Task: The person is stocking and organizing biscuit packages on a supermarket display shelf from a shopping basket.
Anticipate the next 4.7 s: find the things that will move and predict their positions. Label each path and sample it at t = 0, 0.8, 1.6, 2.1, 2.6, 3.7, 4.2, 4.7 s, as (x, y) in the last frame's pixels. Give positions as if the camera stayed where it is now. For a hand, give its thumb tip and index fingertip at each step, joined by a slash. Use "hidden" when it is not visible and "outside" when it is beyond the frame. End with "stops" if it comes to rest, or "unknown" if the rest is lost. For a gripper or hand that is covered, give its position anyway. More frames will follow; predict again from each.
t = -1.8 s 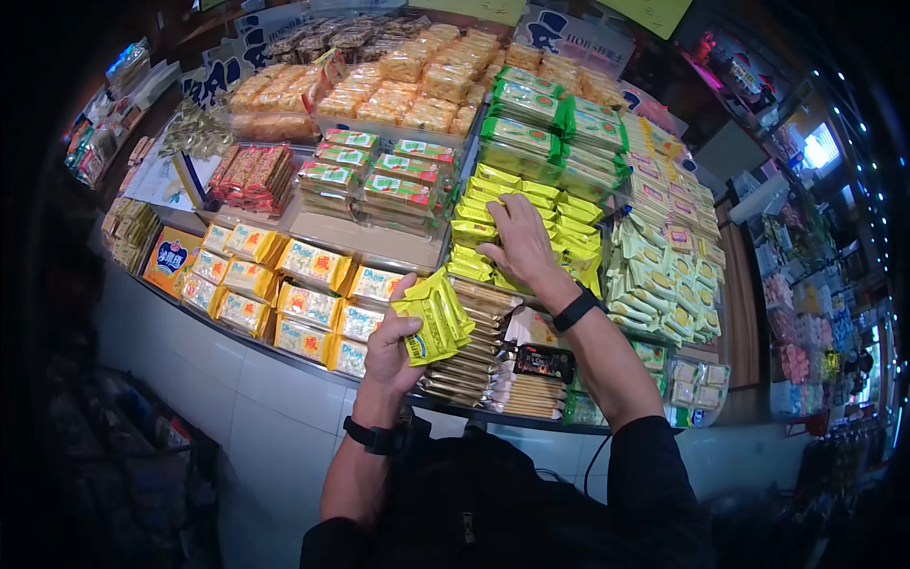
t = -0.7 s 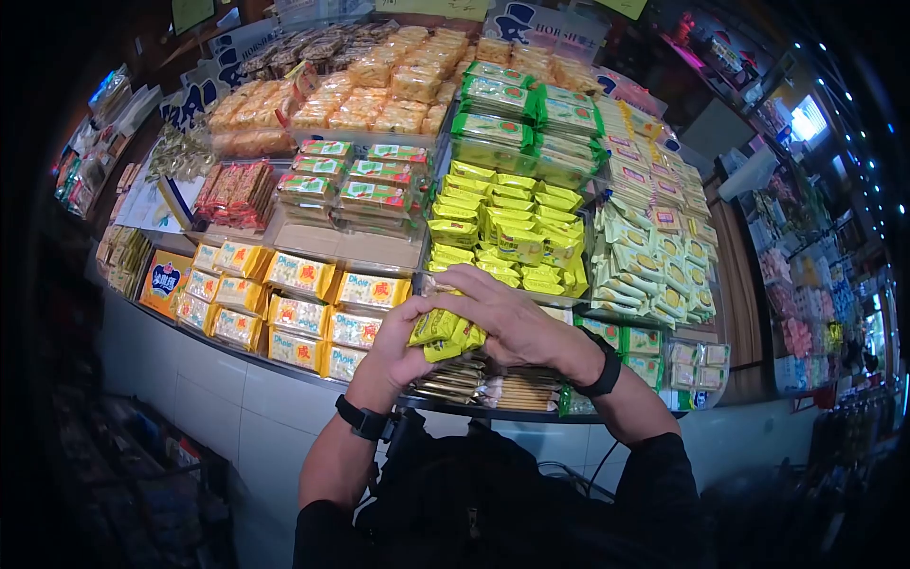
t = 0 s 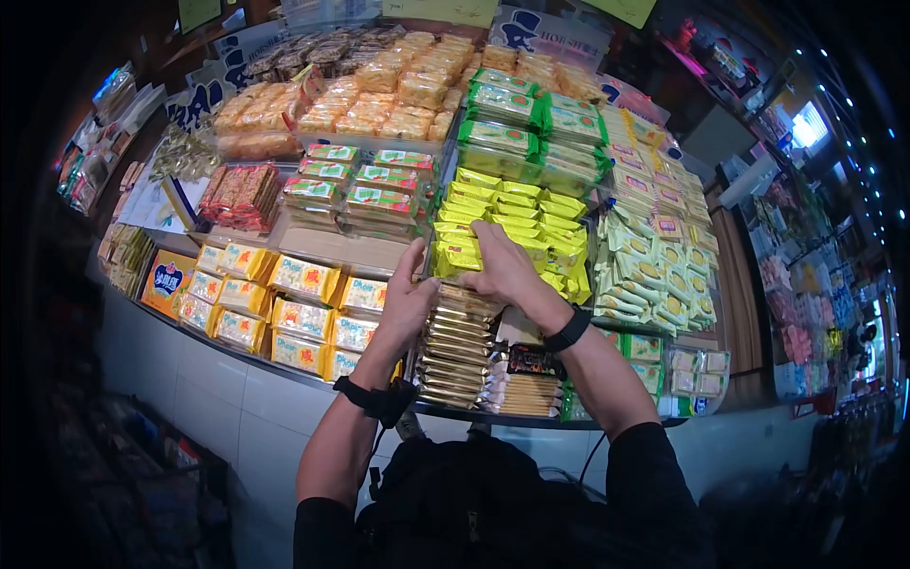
left hand: (437, 282)/(421, 243) (437, 271)/(433, 237) (441, 278)/(428, 233) (440, 278)/(430, 231) (439, 276)/(433, 234) (440, 314)/(454, 268) (605, 489)/(617, 453) (621, 507)/(624, 477)
right hand: (465, 280)/(476, 228) (480, 281)/(499, 245) (468, 285)/(498, 241) (481, 291)/(513, 246) (478, 273)/(495, 241) (640, 529)/(642, 526) (621, 542)/(657, 537) (620, 539)/(651, 533)

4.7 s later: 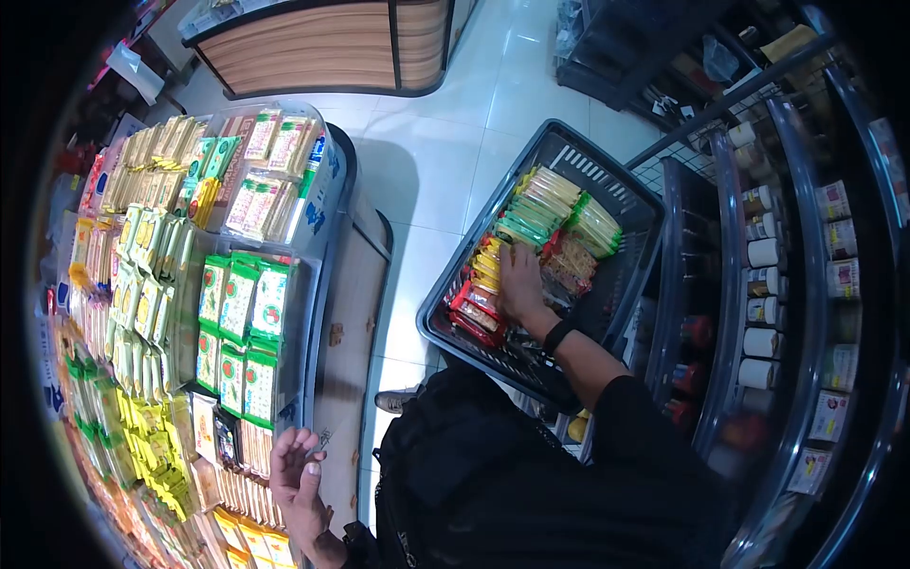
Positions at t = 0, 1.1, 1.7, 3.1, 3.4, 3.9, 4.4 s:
stack of yellow biscuit packs with red logo: (489, 266) (359, 359) (285, 445) (290, 561) outside outside outside
left hand: (313, 466)/(290, 430) (333, 450)/(282, 375) (307, 459)/(262, 408) (300, 555)/(276, 545) outside outside outside
right hand: (500, 290)/(506, 243) (399, 361)/(340, 331) (283, 455)/(266, 413) (302, 565)/(281, 531) outside/(272, 562) outside outside/(264, 567)

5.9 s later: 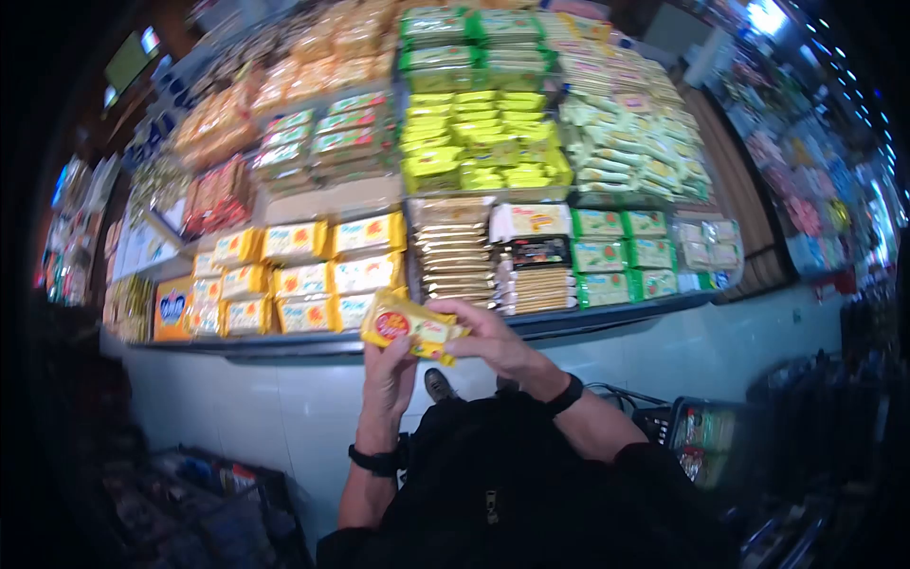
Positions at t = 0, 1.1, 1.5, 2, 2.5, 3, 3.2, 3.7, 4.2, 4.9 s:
stack of yellow biscuit packs with red logo: (412, 330) (561, 321) (629, 314) (750, 256) (709, 187) (676, 194) (676, 193) (680, 189) stops
left hand: (403, 339)/(396, 301) (571, 326)/(550, 272) (649, 319)/(621, 271) (620, 276)/(607, 247) (583, 232)/(576, 222) (580, 226)/(571, 220) (584, 226)/(577, 220) (589, 232)/(581, 225) (586, 235)/(579, 232) (574, 233)/(569, 228)
right hand: (446, 348)/(427, 311) (584, 340)/(582, 300) (650, 325)/(642, 296) (768, 264)/(761, 252) (722, 181)/(717, 183) (689, 187)/(686, 193) (691, 187)/(685, 194) (693, 205)/(689, 181) (697, 177)/(697, 165) (694, 198)/(691, 179)

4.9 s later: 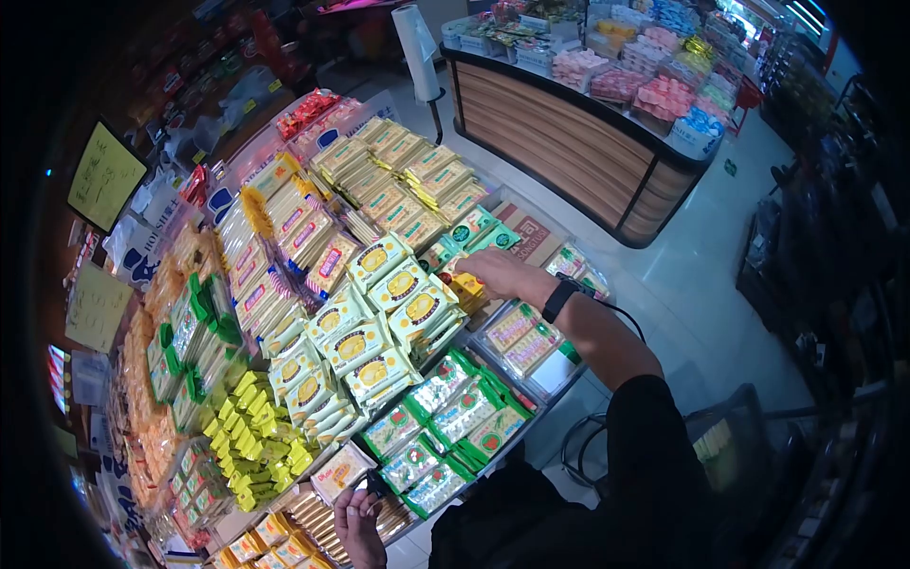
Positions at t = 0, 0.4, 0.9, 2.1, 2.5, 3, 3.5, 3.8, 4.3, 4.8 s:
stack of green-edged cracker packs: (722, 469) (722, 469) (722, 469) (724, 463) (723, 462) (721, 458) (723, 459) (721, 458) (740, 467) (676, 521)
left hand: (346, 507)/(348, 491) (344, 509)/(347, 495) (341, 515)/(346, 491) (494, 547)/(498, 521) (513, 542)/(513, 518) (506, 543)/(507, 521) (506, 536)/(508, 515) (506, 533)/(507, 513) (508, 531)/(509, 509) outside/(616, 503)
right hand: (484, 285)/(462, 270) (465, 269)/(444, 255) (569, 228)/(560, 217) (718, 473)/(739, 460) (711, 475)/(735, 458) (709, 476)/(732, 454) (711, 476)/(736, 455) (709, 473)/(732, 454) (736, 473)/(753, 453) (687, 533)/(676, 497)

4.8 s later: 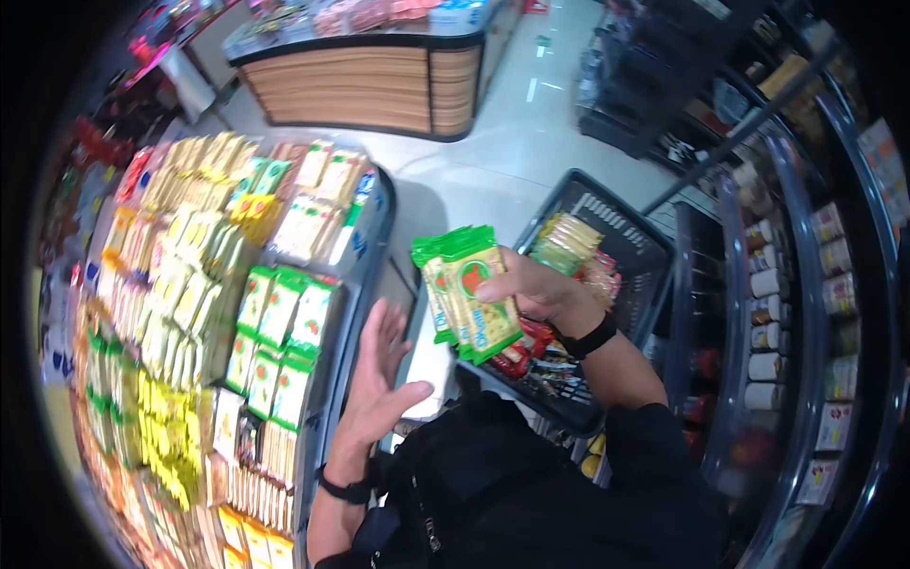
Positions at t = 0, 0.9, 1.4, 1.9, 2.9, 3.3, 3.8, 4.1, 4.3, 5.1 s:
stack of green-edged cracker packs: (468, 293) (328, 381) (299, 392) (297, 327) (331, 226) (328, 222) (308, 235) (307, 237) (308, 240) (298, 300)
left hand: (431, 385)/(383, 302) (351, 402)/(304, 354) (316, 415)/(281, 361) (311, 351)/(287, 314) (336, 248)/(325, 237) (329, 241)/(321, 233) (301, 256)/(302, 242) (297, 257)/(299, 246) (294, 258)/(299, 249) (291, 296)/(294, 283)
right hand: (481, 295)/(444, 264) (306, 364)/(316, 331) (284, 380)/(293, 346) (291, 304)/(284, 296) (338, 205)/(328, 198) (337, 193)/(328, 194) (330, 204)/(322, 206) (326, 207)/(318, 209) (318, 214)/(314, 208) (283, 284)/(275, 271)

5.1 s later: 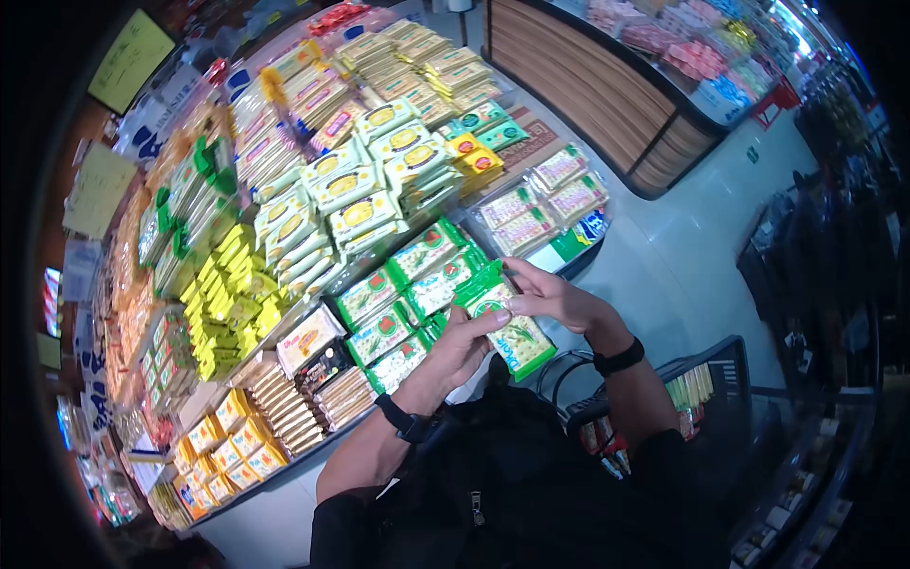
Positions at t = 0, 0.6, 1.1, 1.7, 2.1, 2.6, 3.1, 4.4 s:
stack of green-edged cracker packs: (505, 321) (414, 320) (361, 290) (358, 290) stops
left hand: (502, 315)/(500, 290) (388, 318)/(397, 294) (343, 312)/(360, 306) (335, 315)/(348, 306) (327, 333)/(332, 317) (338, 329)/(326, 309) (330, 340)/(312, 329) (472, 448)/(472, 422)
right hand: (509, 304)/(490, 266) (433, 324)/(447, 282) (368, 280)/(390, 252) (365, 289)/(387, 260) (362, 290)/(386, 259) (361, 288)/(382, 256) (385, 287)/(411, 253) (659, 405)/(686, 394)

